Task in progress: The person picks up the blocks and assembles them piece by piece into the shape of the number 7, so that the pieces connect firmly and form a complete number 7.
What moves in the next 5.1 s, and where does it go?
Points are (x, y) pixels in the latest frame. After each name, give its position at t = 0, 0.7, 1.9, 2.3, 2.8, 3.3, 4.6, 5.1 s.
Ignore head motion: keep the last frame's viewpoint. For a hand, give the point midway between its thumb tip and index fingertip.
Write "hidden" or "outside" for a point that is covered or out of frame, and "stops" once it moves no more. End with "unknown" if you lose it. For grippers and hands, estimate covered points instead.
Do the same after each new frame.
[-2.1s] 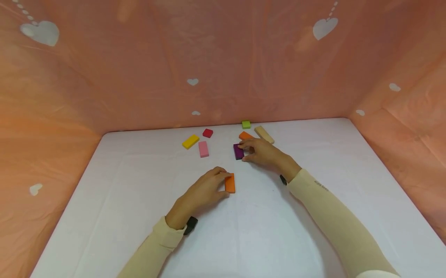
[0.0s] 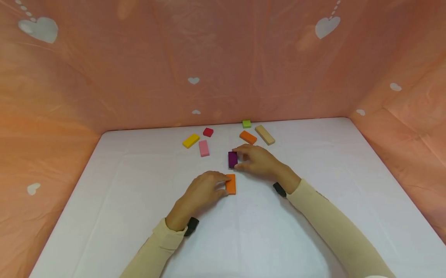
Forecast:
purple rectangular block: (233, 160) (231, 165) (231, 169) (231, 170) stops
orange rectangular block: (248, 137) (248, 137) (248, 137) (248, 137) (248, 137) (247, 137) (244, 140) (238, 145)
right hand: (230, 160) (230, 168) (230, 171) (230, 173) (232, 163) (243, 140) (240, 141) (234, 145)

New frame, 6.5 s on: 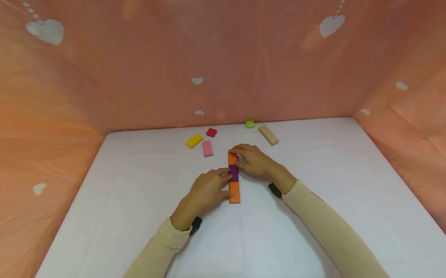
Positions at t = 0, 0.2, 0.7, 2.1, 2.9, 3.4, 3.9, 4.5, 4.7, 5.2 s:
orange rectangular block: (234, 192) (235, 192) (228, 194) (224, 197) (224, 197) (221, 199) (221, 199) (221, 199) (221, 200) (221, 203)
purple rectangular block: (233, 174) (233, 173) (231, 175) (229, 177) (229, 178) (226, 179) (227, 180) (226, 180) (226, 181) (227, 183)
long natural wood block: (268, 135) (268, 135) (268, 135) (268, 135) (265, 136) (262, 138) (262, 138) (247, 139) (240, 143) (237, 149)
right hand: (228, 158) (228, 158) (230, 160) (238, 152) (264, 133) (260, 140) (260, 139) (246, 140) (238, 144) (235, 150)

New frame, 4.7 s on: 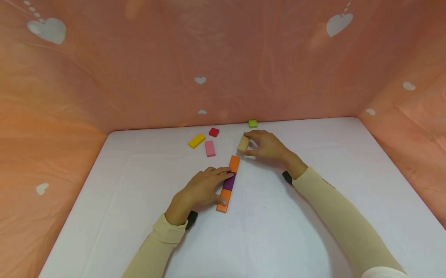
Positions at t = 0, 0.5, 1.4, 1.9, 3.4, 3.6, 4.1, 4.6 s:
orange rectangular block: (224, 201) (224, 204) (226, 205) (227, 207) stops
long natural wood block: (243, 144) (240, 150) (241, 150) hidden hidden (242, 152) stops

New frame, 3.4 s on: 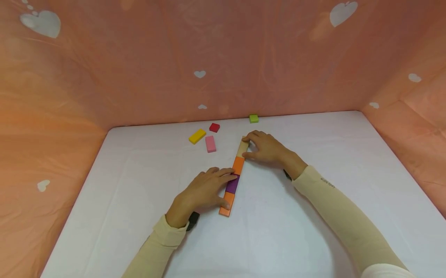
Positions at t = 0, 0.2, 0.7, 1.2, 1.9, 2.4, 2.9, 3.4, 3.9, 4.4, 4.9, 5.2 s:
small lime green block: (254, 118) (254, 118) (254, 118) (254, 118) (253, 123) (253, 123) (251, 129) (247, 133) stops

